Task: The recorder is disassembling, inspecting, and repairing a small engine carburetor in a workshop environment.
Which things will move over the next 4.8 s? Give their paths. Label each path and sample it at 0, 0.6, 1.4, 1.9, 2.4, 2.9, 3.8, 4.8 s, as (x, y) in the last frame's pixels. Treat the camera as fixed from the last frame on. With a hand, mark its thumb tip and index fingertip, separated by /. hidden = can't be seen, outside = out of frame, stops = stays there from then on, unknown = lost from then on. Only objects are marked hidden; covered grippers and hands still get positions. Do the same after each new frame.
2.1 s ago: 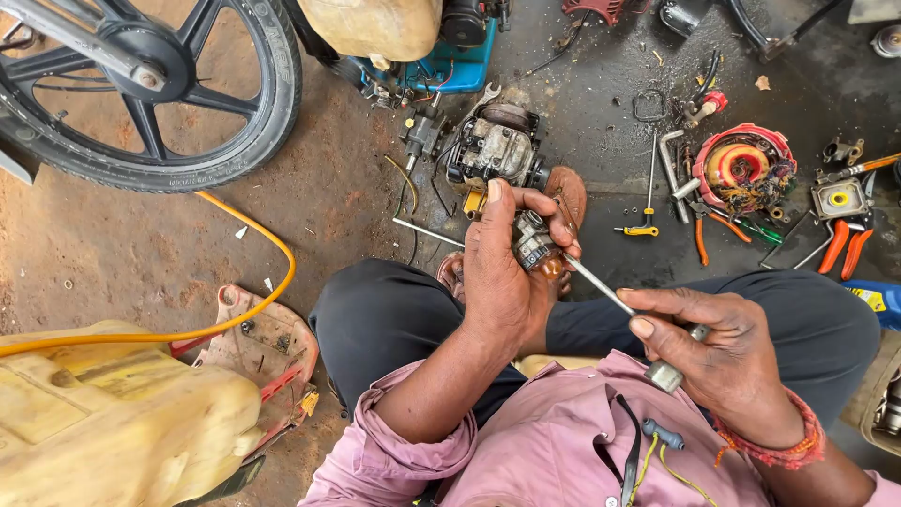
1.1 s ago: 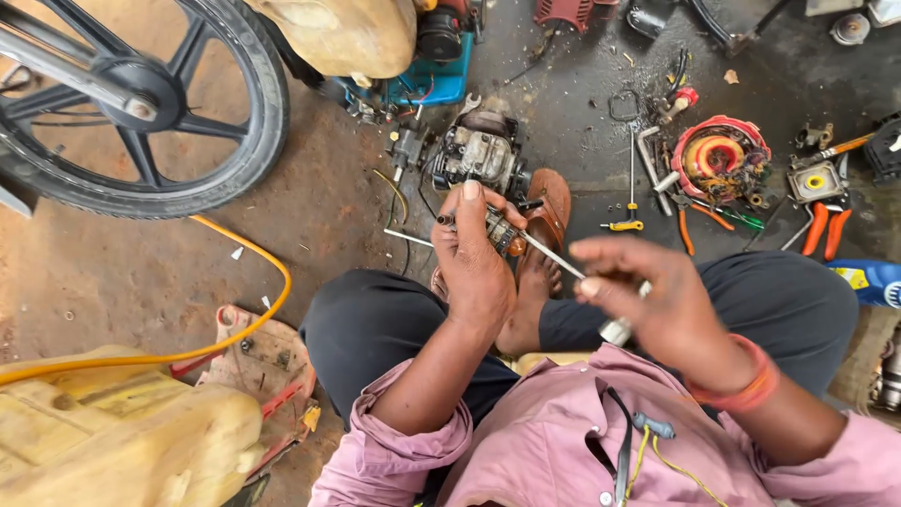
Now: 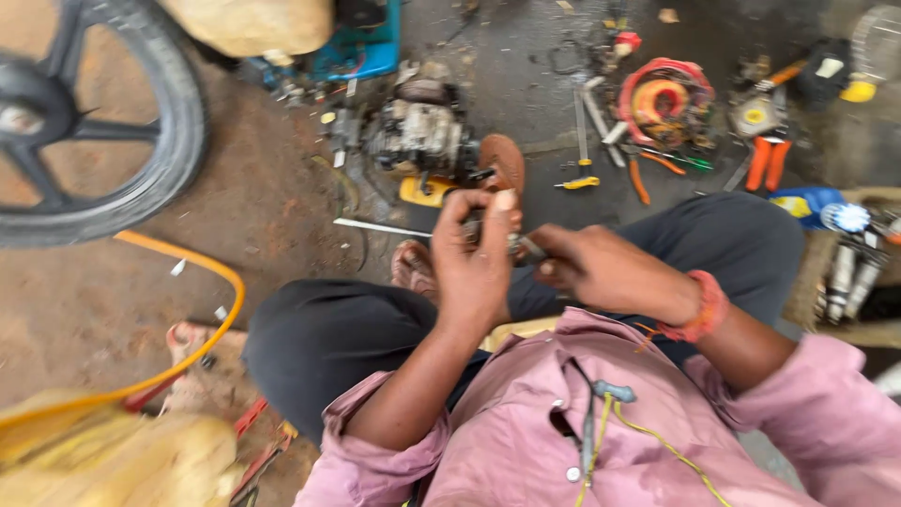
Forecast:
small metal carburetor with amber primer bulb: (493, 235) (505, 240) (474, 231) (473, 231) (457, 224) (453, 211) (430, 216) (433, 228)
T-shaped socket wrench with screwdriver shaft: (536, 252) (541, 245) (549, 250) (548, 266) (545, 228) (558, 199) (538, 230) (530, 260)
left hand: (507, 200)/(499, 208) (521, 208)/(516, 218) (453, 189)/(473, 199) (464, 190)/(476, 200) (453, 185)/(460, 201) (453, 183)/(445, 180) (439, 195)/(422, 194) (432, 184)/(430, 201)
right hand: (544, 268)/(543, 251) (537, 265)/(522, 255) (556, 265)/(524, 224) (555, 267)/(523, 235) (534, 263)/(505, 227) (590, 198)/(620, 119) (558, 233)/(527, 207) (535, 291)/(506, 237)

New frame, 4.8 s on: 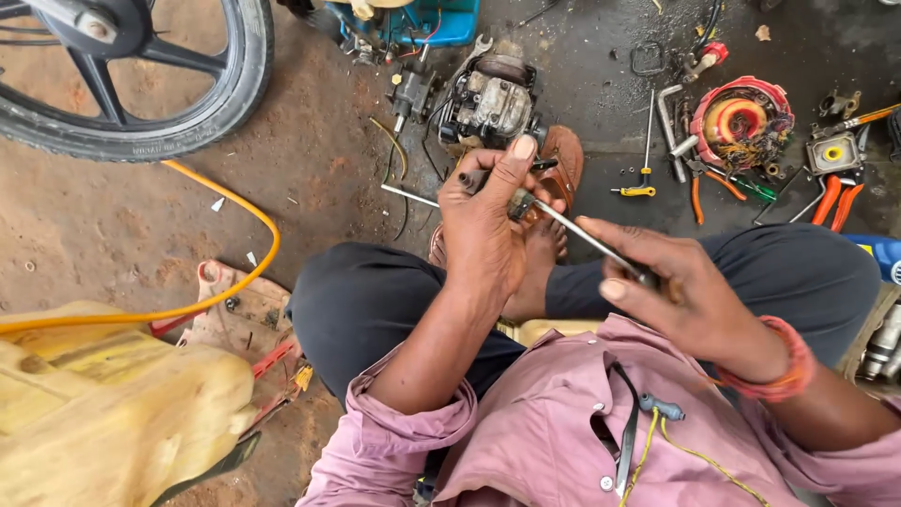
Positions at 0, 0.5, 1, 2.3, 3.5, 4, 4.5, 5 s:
small metal carburetor with amber primer bulb: (512, 197) (488, 171) (476, 149) (550, 196) (510, 197) (504, 194) (498, 175) (524, 139)
T-shaped socket wrench with screwdriver shaft: (608, 251) (588, 255) (567, 221) (626, 235) (569, 259) (586, 270) (556, 235) (626, 196)
left hand: (523, 151)/(515, 169) (521, 144)/(500, 151) (501, 118)/(479, 126) (557, 164)/(552, 167) (478, 143)/(503, 170) (467, 146)/(499, 171) (462, 142)/(488, 160) (559, 152)/(521, 119)
right hand: (606, 284)/(587, 222) (609, 277)/(567, 229) (586, 248)/(546, 191) (614, 240)/(596, 228) (571, 268)/(550, 236) (573, 263)/(545, 243) (558, 253)/(542, 238) (613, 196)/(598, 180)

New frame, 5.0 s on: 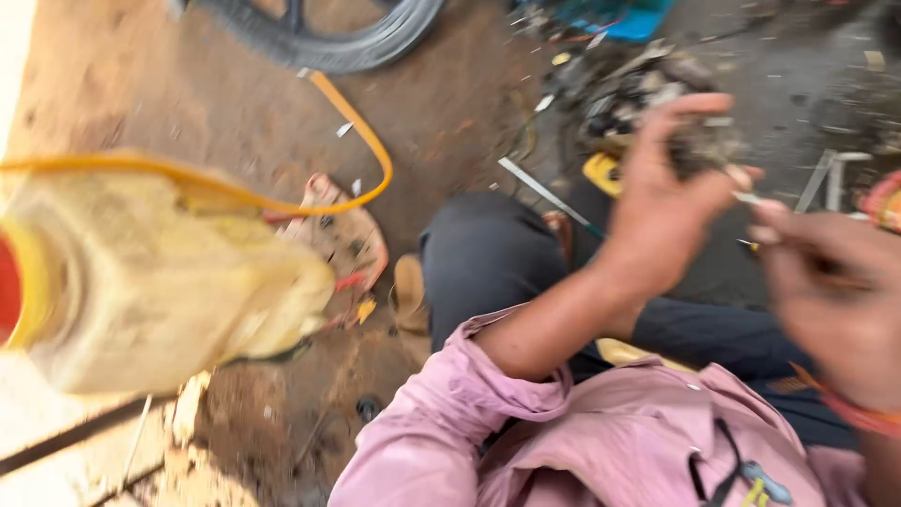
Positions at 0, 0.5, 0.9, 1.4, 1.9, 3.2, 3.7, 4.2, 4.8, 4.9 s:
small metal carburetor with amber primer bulb: (703, 146) (713, 172) (708, 201) (694, 198) (649, 198) (654, 191) (634, 173) (653, 171) (672, 178) (681, 178)
T-shaped socket wrench with screwdriver shaft: (788, 237) (775, 237) (745, 253) (742, 259) (749, 356) (703, 293) (710, 251) (791, 218) (841, 167) (843, 168)
left hand: (738, 170)/(707, 125) (747, 195)/(705, 136) (730, 224)/(714, 160) (724, 222)/(704, 166) (638, 144)/(662, 165) (630, 143)/(658, 158) (599, 133)/(629, 150) (672, 204)/(654, 139) (706, 182)/(694, 162) (710, 183)/(689, 158)
right hand: (770, 233)/(762, 211) (790, 248)/(769, 209) (734, 270)/(754, 250) (725, 276)/(749, 265) (748, 379)/(725, 320) (705, 294)/(666, 258) (692, 277)/(668, 226) (768, 240)/(754, 210) (821, 205)/(802, 169) (814, 207)/(802, 176)

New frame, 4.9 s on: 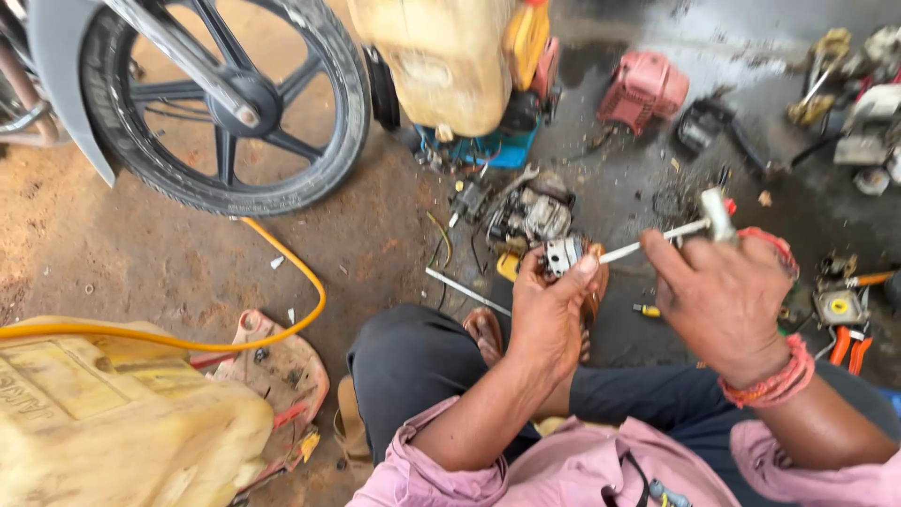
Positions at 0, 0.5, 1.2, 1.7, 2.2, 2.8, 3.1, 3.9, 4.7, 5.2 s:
small metal carburetor with amber primer bulb: (566, 256) (607, 278) (628, 312) (630, 312) (605, 383) (597, 340) (620, 320) (617, 317) (612, 305) (607, 301)
T-shaped socket wrench with screwdriver shaft: (673, 234) (797, 244) (790, 286) (775, 300) (675, 368) (690, 357) (795, 386) (786, 338) (751, 293) (727, 284)
left hand: (587, 258)/(569, 239) (619, 296)/(586, 265) (639, 339)/(636, 294) (640, 334)/(639, 293) (613, 395)/(610, 367) (594, 339)/(589, 316) (622, 324)/(611, 288) (621, 322)/(609, 291) (609, 303)/(597, 280) (596, 293)/(598, 270)
right hand: (666, 265)/(648, 243) (774, 265)/(762, 252) (720, 301)/(758, 284) (722, 291)/(753, 221) (646, 368)/(629, 346) (691, 348)/(702, 312) (726, 377)/(714, 344) (715, 339)/(750, 335) (719, 312)/(739, 257) (698, 301)/(702, 272)

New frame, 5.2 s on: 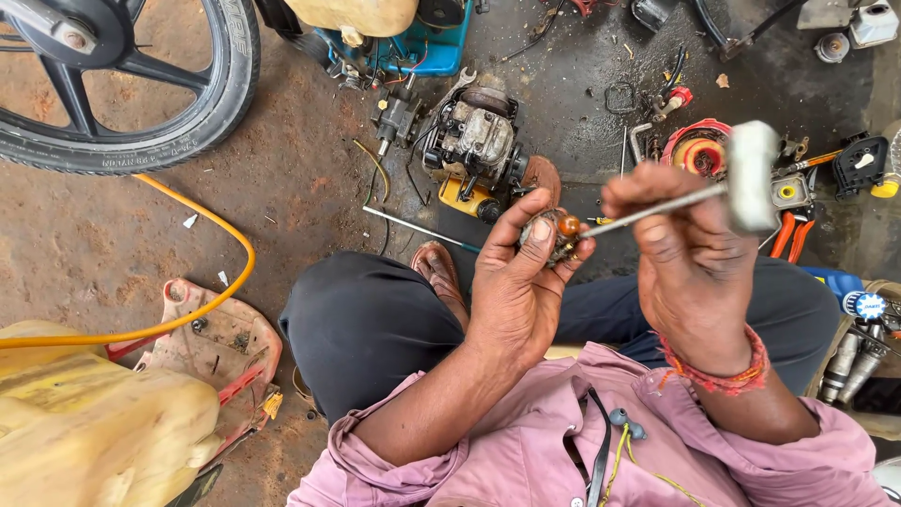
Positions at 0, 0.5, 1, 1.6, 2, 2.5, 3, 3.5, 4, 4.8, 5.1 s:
small metal carburetor with amber primer bulb: (555, 234) (553, 236) (554, 236) (562, 234) (559, 230) (560, 230) (560, 236) (556, 235) (557, 238) (578, 264) (579, 269)
T-shaped socket wrench with screwdriver shaft: (687, 200) (677, 193) (667, 181) (673, 177) (692, 181) (694, 185) (696, 194) (693, 185) (693, 191) (700, 208) (685, 201)
left hand: (542, 227)/(542, 199) (548, 229)/(546, 206) (538, 224)/(545, 205) (549, 231)/(552, 202) (560, 239)/(550, 201) (561, 239)/(555, 191) (552, 232)/(554, 203) (547, 230)/(547, 204) (548, 234)/(552, 204) (565, 248)/(583, 233) (566, 245)/(583, 234)
right hand: (655, 224)/(658, 188) (637, 209)/(655, 174) (640, 201)/(661, 140) (638, 203)/(656, 164) (648, 199)/(664, 167) (661, 202)/(667, 172) (655, 205)/(673, 163) (655, 206)/(682, 129) (648, 216)/(668, 147) (652, 221)/(678, 209) (642, 220)/(667, 198)

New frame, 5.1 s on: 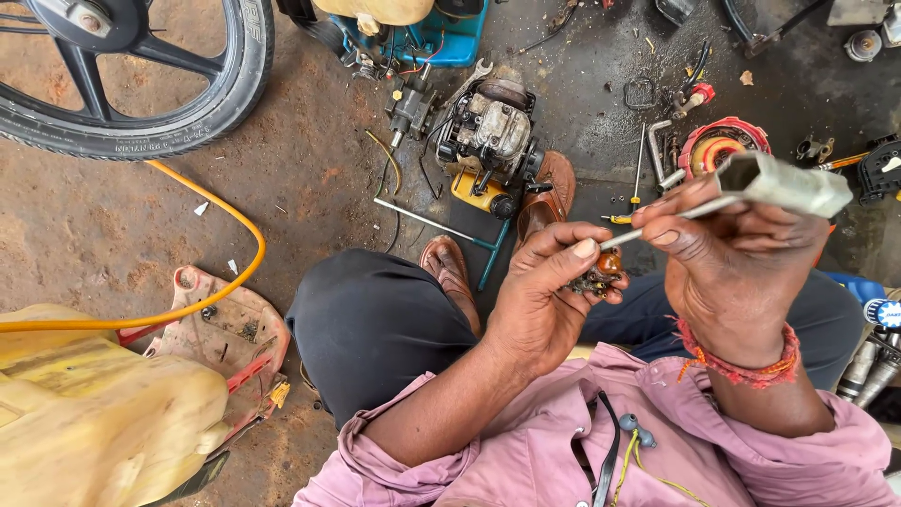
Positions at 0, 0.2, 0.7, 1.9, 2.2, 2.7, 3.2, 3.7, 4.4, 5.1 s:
small metal carburetor with amber primer bulb: (594, 270) (591, 259) (579, 256) (573, 256) (579, 258) (572, 257) (566, 253) stops
T-shaped socket wrench with screwdriver shaft: (711, 206) (715, 204) (667, 174) (673, 192) (661, 185) (669, 182) (661, 178) (667, 182) (723, 207) (690, 195)
left hand: (581, 246)/(599, 235) (580, 243)/(595, 230) (575, 247)/(577, 226) (561, 234)/(571, 227) (563, 235)/(573, 227) (549, 235)/(565, 225) (546, 233)/(567, 221) (552, 233)/(537, 191) (560, 257)/(559, 226) (552, 249)/(554, 221)
right hand: (664, 224)/(692, 201) (675, 231)/(677, 186) (636, 212)/(656, 144) (643, 204)/(652, 180) (644, 205)/(650, 165) (639, 202)/(656, 155) (641, 200)/(648, 144) (625, 218)/(638, 154) (688, 215)/(702, 205) (642, 212)/(667, 159)

